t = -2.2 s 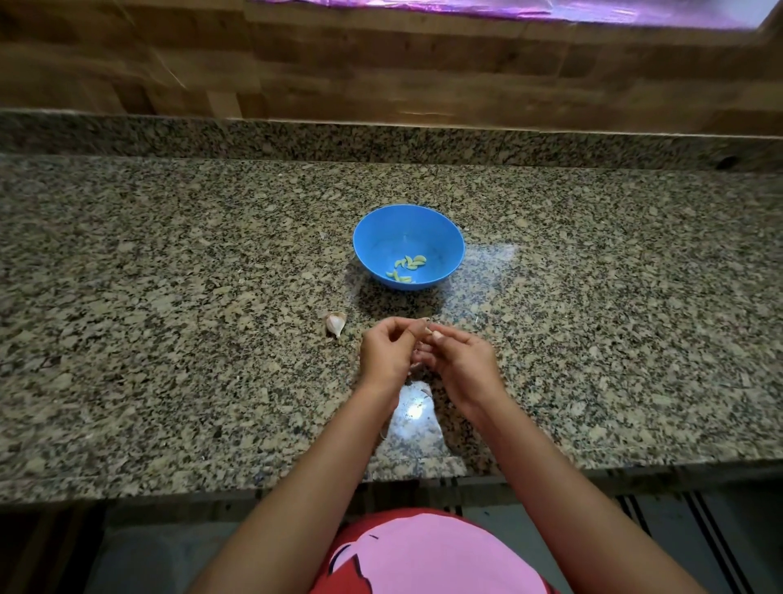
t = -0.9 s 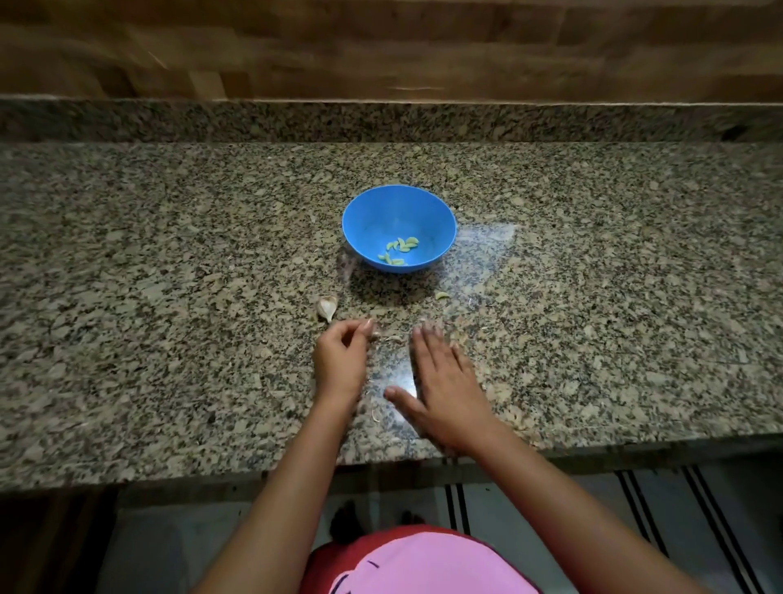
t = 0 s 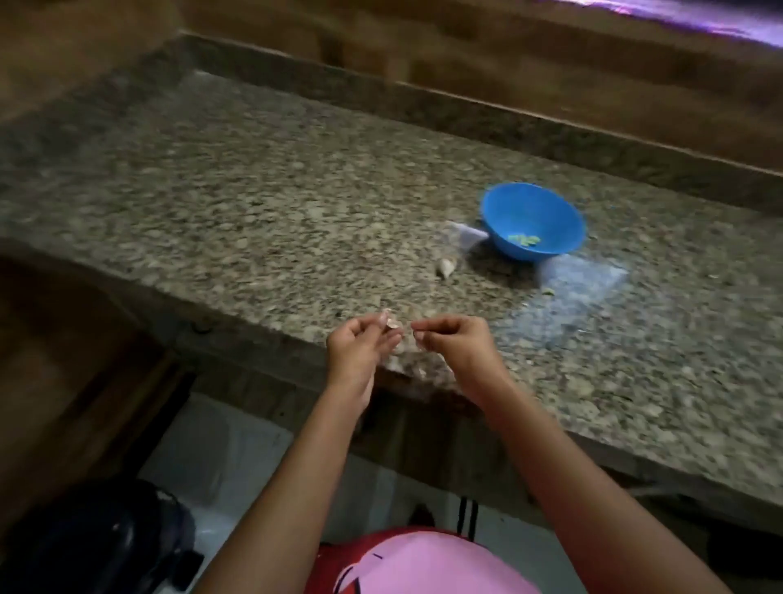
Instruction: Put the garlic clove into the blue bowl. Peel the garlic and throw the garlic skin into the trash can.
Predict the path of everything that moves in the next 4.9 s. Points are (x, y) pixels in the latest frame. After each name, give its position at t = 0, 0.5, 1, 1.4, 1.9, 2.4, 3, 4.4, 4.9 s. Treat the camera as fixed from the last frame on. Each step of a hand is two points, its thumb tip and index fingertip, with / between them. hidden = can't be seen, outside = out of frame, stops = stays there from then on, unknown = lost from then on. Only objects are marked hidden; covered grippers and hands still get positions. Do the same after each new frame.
partial garlic bulb: (447, 267) (447, 267) (447, 267) (447, 267) (447, 267) (447, 267) (447, 267) (489, 260) (493, 268)
garlic skin pieces: (395, 323) outside outside hidden hidden hidden hidden hidden hidden
left hand: (384, 316)/(387, 321) outside outside outside outside (333, 256)/(339, 263) (513, 267)/(519, 271) (488, 257)/(492, 252) (496, 261)/(502, 258)
right hand: (416, 338)/(410, 331) outside outside (17, 534)/outside outside (385, 271)/(388, 257) (543, 290)/(545, 282) (484, 261)/(490, 267) (497, 268)/(497, 268)

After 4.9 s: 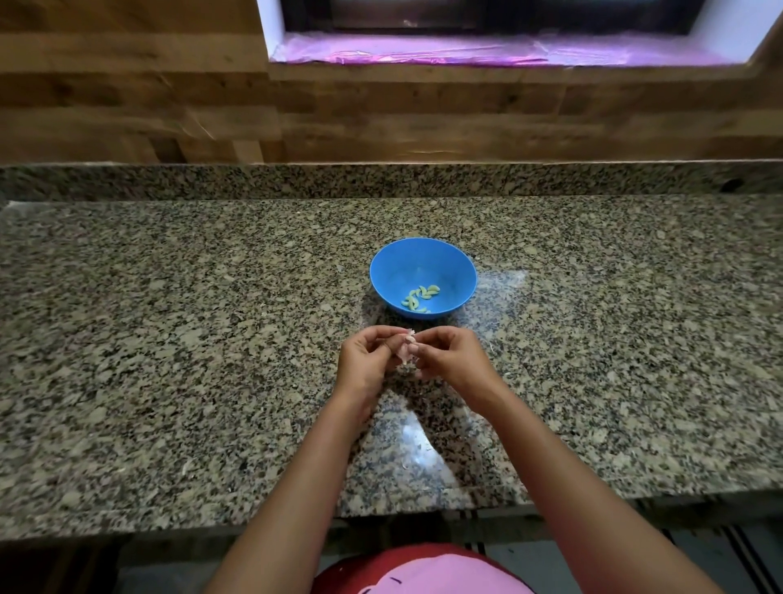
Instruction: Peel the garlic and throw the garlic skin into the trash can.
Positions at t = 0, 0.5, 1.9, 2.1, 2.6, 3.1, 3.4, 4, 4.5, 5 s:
partial garlic bulb: (404, 348) hidden (355, 350) stops
garlic clove: hidden hidden hidden (432, 357) (428, 353) (426, 362) (424, 353) (437, 356) (436, 358) (452, 357)
left hand: (404, 338)/(408, 334) (376, 350)/(373, 327) (399, 377)/(400, 360) (413, 355)/(413, 350) (422, 353)/(405, 348) (419, 368)/(402, 358) (418, 356)/(413, 358) (436, 354)/(431, 353) (432, 355)/(432, 360) (431, 381)/(429, 380)
right hand: (408, 346)/(408, 343) (431, 358)/(435, 361) (431, 367)/(429, 367) (433, 363)/(433, 357) (429, 357)/(427, 354) (426, 366)/(425, 362) (426, 356)/(426, 352) (439, 358)/(435, 351) (436, 365)/(432, 358) (456, 356)/(450, 350)

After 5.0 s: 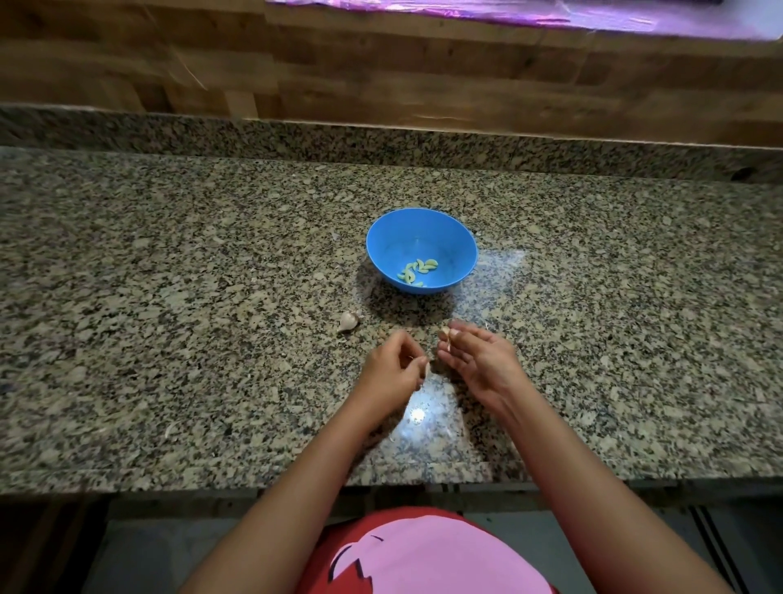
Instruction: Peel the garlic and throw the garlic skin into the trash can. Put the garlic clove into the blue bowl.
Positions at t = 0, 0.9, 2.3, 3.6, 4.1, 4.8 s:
garlic skin pieces: (427, 369) (442, 378) (133, 530) outside hidden hidden
left hand: (423, 357)/(422, 356) (434, 336)/(436, 331) (115, 528)/(112, 527) outside outside (394, 304)/(404, 308)
right hand: (450, 333)/(444, 326) (437, 338)/(433, 337) (149, 517)/(134, 524) outside (5, 515)/outside (463, 320)/(464, 315)

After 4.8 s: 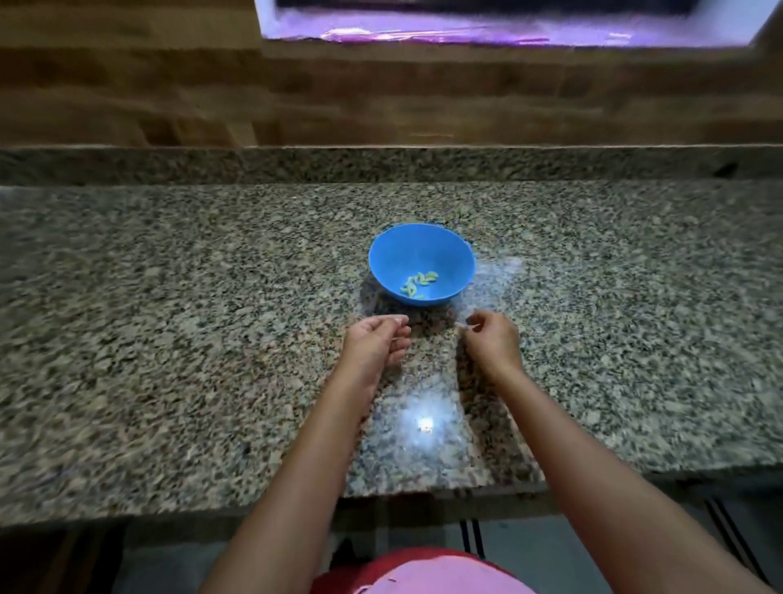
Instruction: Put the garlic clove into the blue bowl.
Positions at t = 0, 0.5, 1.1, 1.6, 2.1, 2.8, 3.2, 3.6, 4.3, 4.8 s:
garlic clove: hidden (460, 325) (442, 261) hidden hidden hidden hidden hidden hidden hidden
garlic clove: hidden hidden hidden hidden (411, 362) (420, 360) (421, 362) (425, 357) (431, 348) (423, 338)
left hand: (399, 317)/(410, 320) (403, 316)/(412, 317) (376, 325)/(380, 316) (384, 343)/(389, 339) (406, 365)/(405, 359) (419, 362)/(406, 346) (427, 360)/(413, 335) (428, 378)/(418, 340) (428, 347)/(424, 344) (418, 336)/(398, 333)
right hand: (466, 329)/(466, 323) (456, 325)/(463, 326) (442, 258)/(440, 260) (422, 349)/(420, 344) (415, 365)/(410, 363) (419, 363)/(417, 355) (424, 364)/(423, 362) (452, 371)/(441, 369) (427, 355)/(421, 350) (424, 346)/(418, 337)

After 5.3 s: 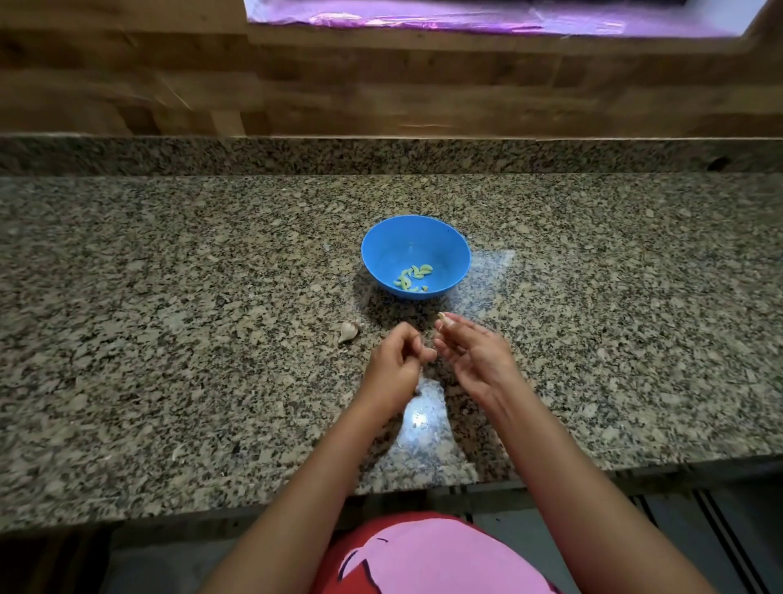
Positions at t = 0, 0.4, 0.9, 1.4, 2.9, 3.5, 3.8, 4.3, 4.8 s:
garlic clove: (442, 317) (429, 329) (418, 330) (427, 333) hidden hidden hidden hidden hidden
garlic skin pieces: hidden hidden hidden (440, 397) hidden hidden (391, 398) outside outside
left hand: (425, 352)/(426, 349) (428, 327)/(429, 328) (415, 327)/(418, 336) (425, 326)/(430, 328) (381, 350)/(385, 341) (374, 356)/(382, 346) (354, 378)/(355, 363) outside outside
right hand: (441, 323)/(438, 317) (428, 331)/(426, 329) (439, 330)/(437, 323) (430, 337)/(430, 333) (392, 391)/(433, 332) (407, 388)/(397, 374) (394, 401)/(382, 397) outside outside

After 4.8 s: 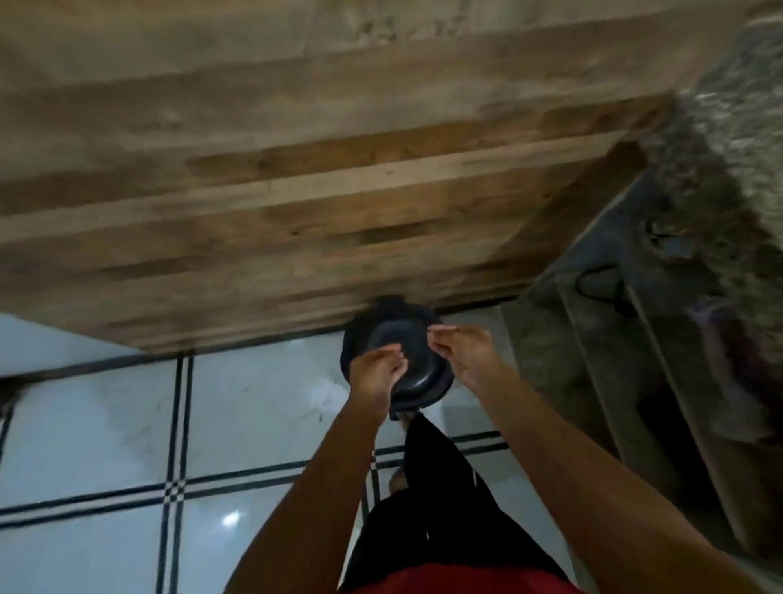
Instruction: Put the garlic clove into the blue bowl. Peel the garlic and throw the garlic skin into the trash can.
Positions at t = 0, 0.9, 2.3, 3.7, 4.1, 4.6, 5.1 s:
left hand: (399, 361)/(405, 349) (471, 302)/(484, 304) outside outside outside outside outside
right hand: (432, 340)/(426, 334) (506, 319)/(498, 311) outside outside outside outside outside

